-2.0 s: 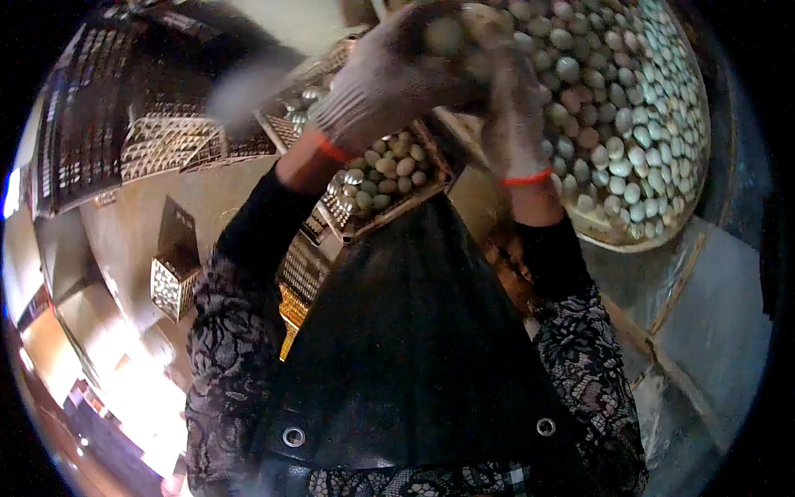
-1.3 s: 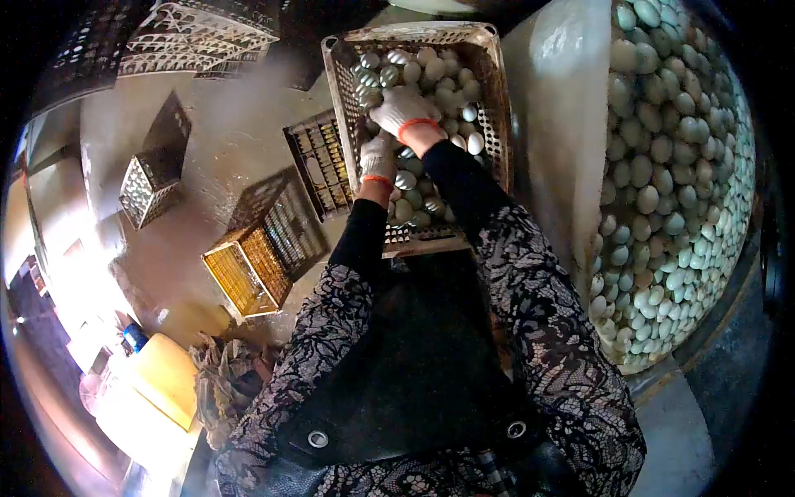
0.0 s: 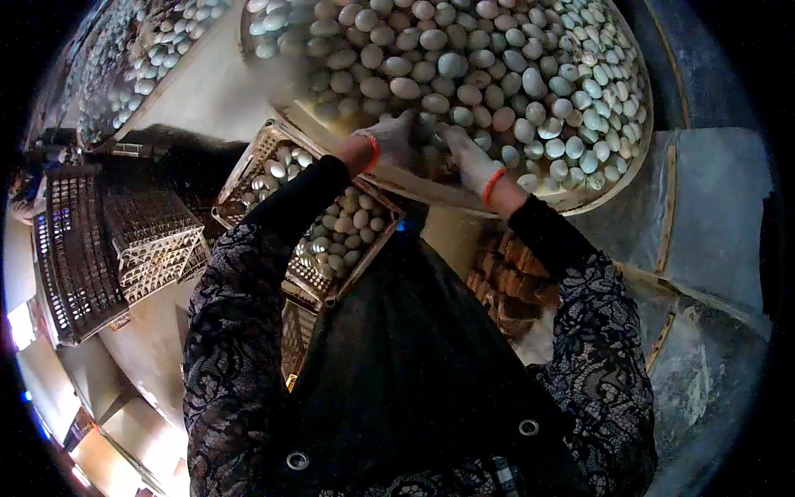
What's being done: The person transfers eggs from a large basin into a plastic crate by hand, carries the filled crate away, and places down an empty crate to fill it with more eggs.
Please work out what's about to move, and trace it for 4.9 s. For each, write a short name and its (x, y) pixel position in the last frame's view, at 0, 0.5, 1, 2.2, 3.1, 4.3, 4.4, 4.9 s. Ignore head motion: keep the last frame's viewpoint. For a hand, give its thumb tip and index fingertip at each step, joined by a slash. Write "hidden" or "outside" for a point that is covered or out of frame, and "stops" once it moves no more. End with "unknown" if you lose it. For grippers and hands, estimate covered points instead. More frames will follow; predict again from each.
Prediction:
handful of duck eggs: (429, 144) (428, 136) (435, 118) (273, 158) hidden hidden hidden hidden
handful of duck eggs: hidden hidden hidden hidden hidden (426, 129) (390, 115) (257, 201)
left hand: (415, 162)/(417, 112) (436, 144)/(426, 99) (423, 103)/(424, 86) (281, 163)/(268, 146) (333, 134)/(329, 111) (420, 141)/(416, 84) (388, 132)/(379, 71) (261, 204)/(245, 183)
right hand: (442, 132)/(431, 127) (436, 107)/(418, 120) (439, 111)/(432, 99) (279, 158)/(276, 147) (464, 158)/(457, 145) (418, 142)/(414, 97) (380, 140)/(372, 87) (258, 216)/(246, 201)

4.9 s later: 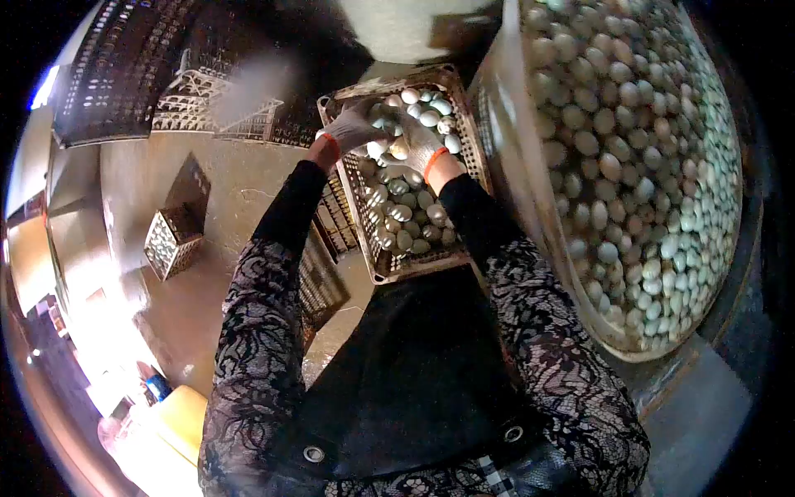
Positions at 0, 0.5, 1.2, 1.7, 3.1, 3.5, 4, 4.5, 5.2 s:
handful of duck eggs: (386, 130) (367, 125) hidden hidden hidden hidden hidden hidden hidden
handful of duck eggs: hidden hidden hidden (579, 222) (601, 194) (440, 175) (437, 171) hidden hidden
left hand: (388, 137)/(382, 101) (367, 131)/(363, 110) (510, 141)/(527, 124) (555, 214)/(577, 186) (623, 286)/(643, 167) (453, 195)/(440, 145) (439, 179)/(434, 145) (509, 164)/(518, 147) (574, 222)/(585, 190)
right hand: (380, 147)/(377, 122) (370, 127)/(369, 122) (600, 278)/(604, 259) (599, 238)/(601, 213) (572, 211)/(613, 174) (451, 158)/(441, 156) (441, 163)/(455, 151) (593, 288)/(596, 268) (592, 213)/(585, 193)

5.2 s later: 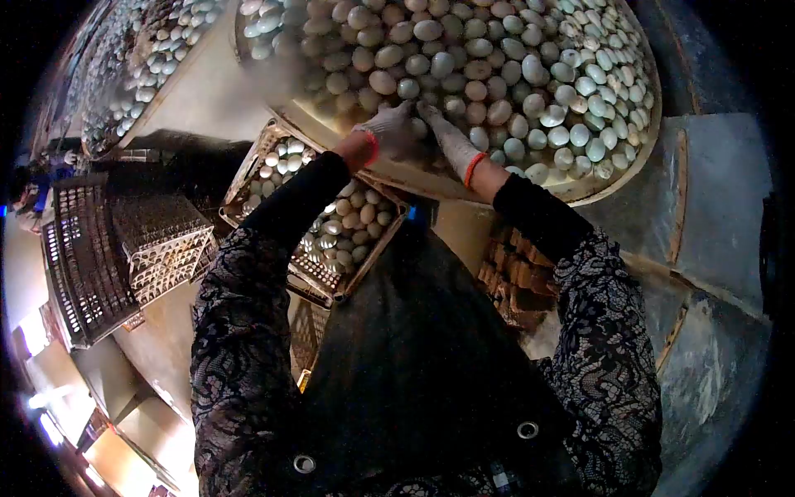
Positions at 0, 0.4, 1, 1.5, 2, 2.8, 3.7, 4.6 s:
handful of duck eggs: (420, 132) (428, 133) (263, 159) (304, 234) (310, 231) hidden hidden hidden
handful of duck eggs: hidden hidden hidden hidden hidden (441, 128) (435, 123) (443, 110)
left hand: (421, 140)/(414, 108) (420, 126)/(418, 100) (272, 170)/(243, 132) (307, 231)/(295, 219) (313, 222)/(296, 203) (433, 144)/(423, 102) (447, 123)/(439, 102) (447, 116)/(437, 96)
right hand: (430, 119)/(418, 110) (432, 110)/(424, 110) (275, 163)/(262, 126) (302, 219)/(305, 225) (309, 232)/(313, 225) (464, 115)/(454, 107) (479, 104)/(454, 92) (457, 103)/(453, 94)

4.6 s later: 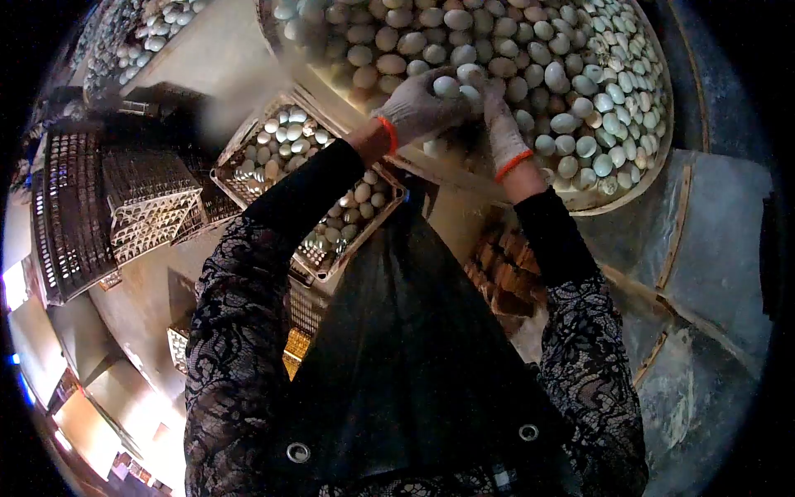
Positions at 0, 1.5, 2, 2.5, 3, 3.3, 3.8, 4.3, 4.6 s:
handful of duck eggs: (461, 99) (346, 213) hidden hidden hidden hidden hidden hidden hidden
handful of duck eggs: hidden hidden hidden (443, 122) (444, 124) (449, 115) (347, 95) (288, 220) (319, 235)
left hand: (466, 104)/(458, 83) (351, 217)/(340, 189) (424, 131)/(431, 99) (447, 128)/(442, 99) (452, 111)/(447, 88) (451, 102)/(451, 82) (337, 70)/(334, 42) (274, 213)/(267, 199) (312, 230)/(293, 219)
right hand: (475, 95)/(471, 86) (341, 195)/(356, 189) (488, 143)/(487, 134) (458, 121)/(441, 94) (463, 100)/(449, 95) (481, 88)/(455, 95) (355, 67)/(341, 59) (282, 192)/(282, 197) (311, 236)/(325, 222)

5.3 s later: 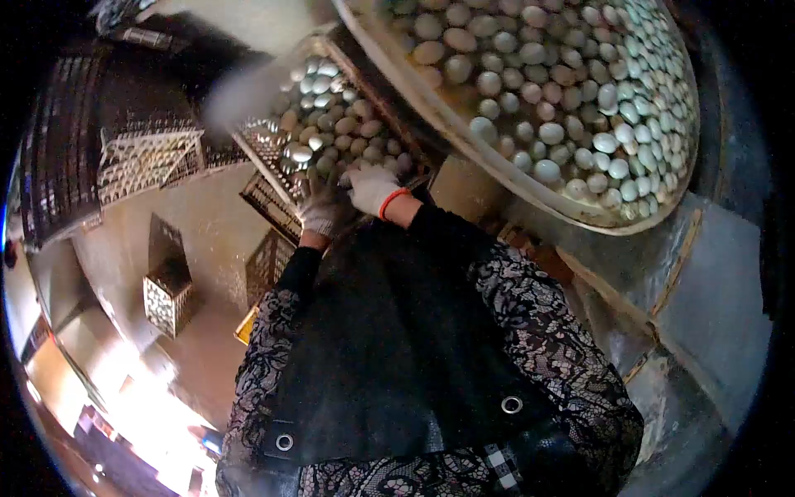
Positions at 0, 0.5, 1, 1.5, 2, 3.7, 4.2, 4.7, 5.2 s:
handful of duck eggs: hidden hidden (508, 126) (520, 126) (501, 47) hidden hidden hidden hidden
left hand: (349, 198)/(335, 171) (493, 132)/(501, 84) (494, 139)/(496, 89) (529, 133)/(513, 78) (525, 50)/outside (443, 63)/(448, 32) (484, 93)/(477, 51) (508, 66)/(498, 57) (497, 53)/(482, 48)
right hand: (355, 190)/(357, 182) (556, 154)/(562, 130) (532, 113)/(515, 118) (559, 101)/(529, 103) (536, 17)/(507, 3) (525, 120)/(518, 101) (503, 74)/(499, 67) (509, 70)/(494, 62) (517, 61)/(494, 55)

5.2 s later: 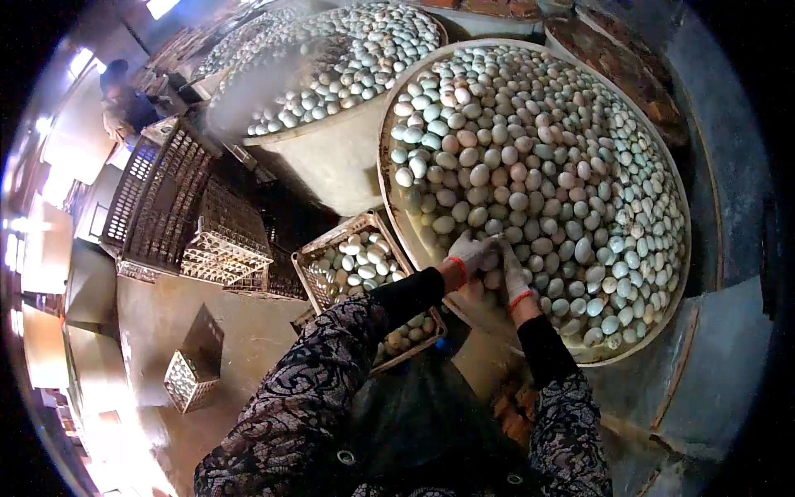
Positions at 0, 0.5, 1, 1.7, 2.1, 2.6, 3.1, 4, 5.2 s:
handful of duck eggs: (492, 262) (498, 260) (391, 224) (363, 246) (350, 248) (358, 245) hidden hidden hidden
left hand: (492, 234)/(485, 231) (502, 225)/(491, 218) (379, 208)/(376, 192) (353, 229)/(352, 235) (347, 239)/(335, 234) (352, 255)/(351, 236) (372, 258)/(375, 242) (475, 287)/(489, 255) (503, 255)/(497, 239)
right hand: (506, 239)/(494, 235) (512, 245)/(513, 235) (384, 236)/(397, 206) (357, 226)/(366, 222) (349, 233)/(363, 225) (370, 243)/(372, 236) (381, 262)/(375, 250) (495, 269)/(490, 258) (509, 234)/(491, 239)

